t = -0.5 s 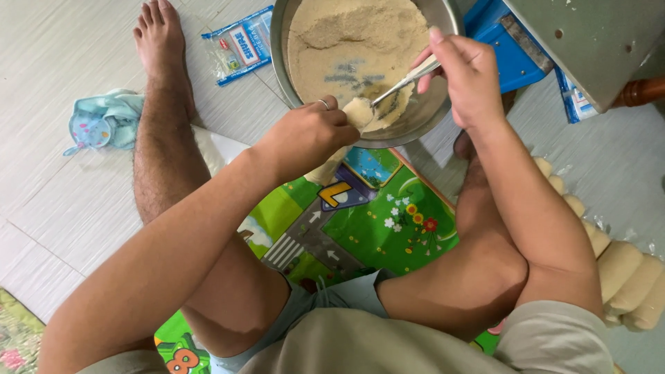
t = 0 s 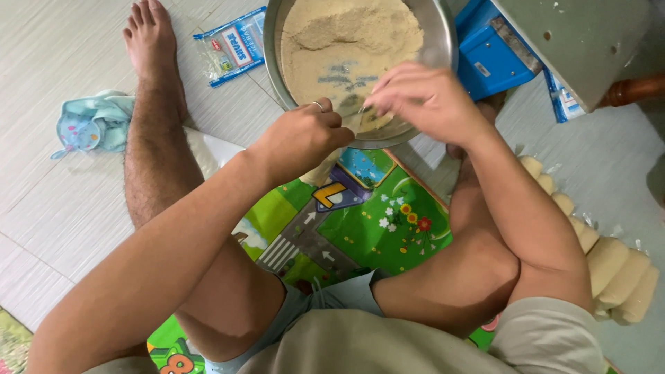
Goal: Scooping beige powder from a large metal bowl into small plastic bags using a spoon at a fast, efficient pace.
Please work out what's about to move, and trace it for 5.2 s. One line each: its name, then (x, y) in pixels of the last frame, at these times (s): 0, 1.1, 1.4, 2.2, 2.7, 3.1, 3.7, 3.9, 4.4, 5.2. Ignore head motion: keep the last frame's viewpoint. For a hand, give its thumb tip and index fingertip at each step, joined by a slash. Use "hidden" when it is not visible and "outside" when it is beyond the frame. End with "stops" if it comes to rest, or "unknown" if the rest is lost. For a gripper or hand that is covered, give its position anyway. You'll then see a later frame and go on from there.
metal spoon: (368, 107) (407, 79) (416, 81) (392, 96) (377, 106) (376, 88) (398, 66) (395, 79) (391, 111) (357, 129)
small clear plastic bag of powder: (323, 166) (344, 136) (355, 140) (372, 153) (399, 156) (386, 145) (346, 152) (333, 163) (329, 163) hidden
left hand: (334, 142)/(340, 139) (338, 156)/(340, 146) (350, 149)/(354, 141) (370, 155)/(362, 161) (380, 179)/(397, 168) (376, 168)/(383, 157) (337, 157)/(330, 158) (326, 154)/(324, 152) (329, 152)/(326, 152) (327, 148)/(329, 149)
right hand: (381, 107)/(368, 104) (429, 61)/(426, 72) (433, 63)/(431, 74) unknown

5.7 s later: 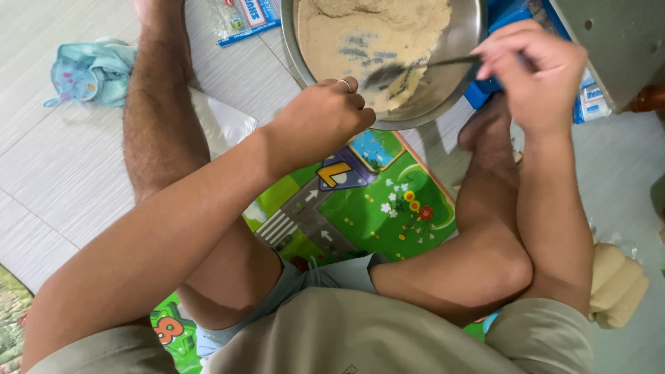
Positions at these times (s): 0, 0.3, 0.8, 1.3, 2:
metal spoon: (421, 65) (422, 57) (393, 38) (423, 34) (400, 57)
small clear plastic bag of powder: hidden hidden hidden (332, 126) (375, 111)
left hand: (352, 119)/(356, 118) (361, 124)/(358, 50) (333, 116)/(336, 121) (330, 110)/(323, 109) (362, 100)/(366, 87)
right hand: (490, 50)/(483, 51) (465, 49)/(462, 49) (420, 38)/(419, 40) (437, 39)/(434, 36) (359, 127)/(361, 125)

